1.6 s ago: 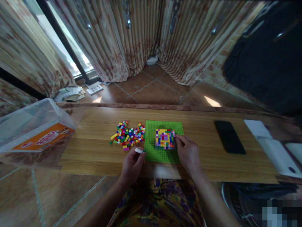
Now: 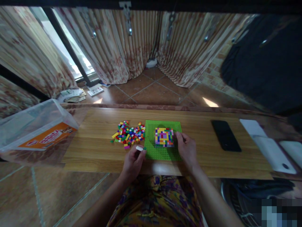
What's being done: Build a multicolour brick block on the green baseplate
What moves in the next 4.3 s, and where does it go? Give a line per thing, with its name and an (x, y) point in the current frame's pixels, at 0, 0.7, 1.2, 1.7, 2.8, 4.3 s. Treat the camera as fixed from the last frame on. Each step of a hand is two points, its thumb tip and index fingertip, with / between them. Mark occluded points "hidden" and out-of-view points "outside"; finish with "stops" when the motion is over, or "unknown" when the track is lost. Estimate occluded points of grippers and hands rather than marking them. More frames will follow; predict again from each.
small green brick: (144, 149) (145, 149) (145, 149) (174, 141) (173, 135) (172, 134)
right hand: (178, 133)/(173, 136) (147, 150)/(142, 148) (147, 151)/(143, 150) (176, 143)/(174, 142) (175, 138)/(173, 134) (173, 133)/(172, 132)

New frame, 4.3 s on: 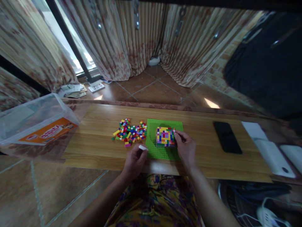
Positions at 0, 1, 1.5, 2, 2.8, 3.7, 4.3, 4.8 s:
long white brick: (142, 148) (143, 149) (144, 150) (158, 150) (162, 144) (162, 144) hidden hidden
left hand: (148, 150)/(147, 151) (143, 149)/(146, 144) (144, 151)/(144, 145) (154, 152)/(156, 151) (157, 147)/(158, 144) (159, 143)/(158, 144) (166, 157)/(167, 143) (168, 159)/(169, 144)
right hand: (176, 133)/(174, 132) (147, 152)/(144, 149) (148, 154)/(144, 151) (163, 152)/(160, 149) (168, 146)/(165, 143) (168, 147)/(164, 146) (182, 147)/(178, 144) (178, 145)/(175, 143)

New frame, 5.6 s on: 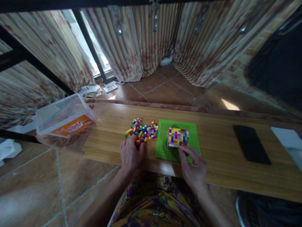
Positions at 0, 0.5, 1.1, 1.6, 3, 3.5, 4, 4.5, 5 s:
small orange-yellow brick: hidden (165, 158) (174, 155) (194, 143) (189, 139) hidden hidden hidden hidden
small magenta brick: hidden hidden (171, 154) (164, 150) (159, 147) (159, 145) (164, 150) (167, 154) (191, 145)
left hand: (141, 144)/(138, 139) (166, 160)/(164, 160) (172, 157)/(172, 156) (165, 152)/(165, 151) (160, 149)/(160, 148) (160, 150)/(162, 146) (164, 152)/(165, 149) (167, 156)/(170, 154) (165, 156)/(167, 154)
right hand: (181, 151)/(177, 148) (166, 159)/(160, 155) (177, 157)/(171, 153) (196, 144)/(193, 142) (190, 138)/(188, 140) (194, 139)/(189, 141) (171, 156)/(168, 151) (170, 157)/(167, 156) (193, 148)/(191, 147)

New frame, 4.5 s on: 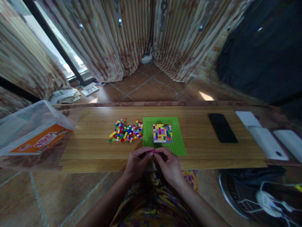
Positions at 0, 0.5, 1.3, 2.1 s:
small magenta brick: (153, 151) (173, 139) (170, 139) (170, 139)
left hand: (153, 154)/(155, 151) (151, 153)/(153, 152) (150, 153)/(153, 152) (146, 152)/(148, 150)
right hand: (155, 154)/(153, 153) (175, 141)/(174, 140) (171, 141)/(171, 138) (177, 139)/(175, 136)

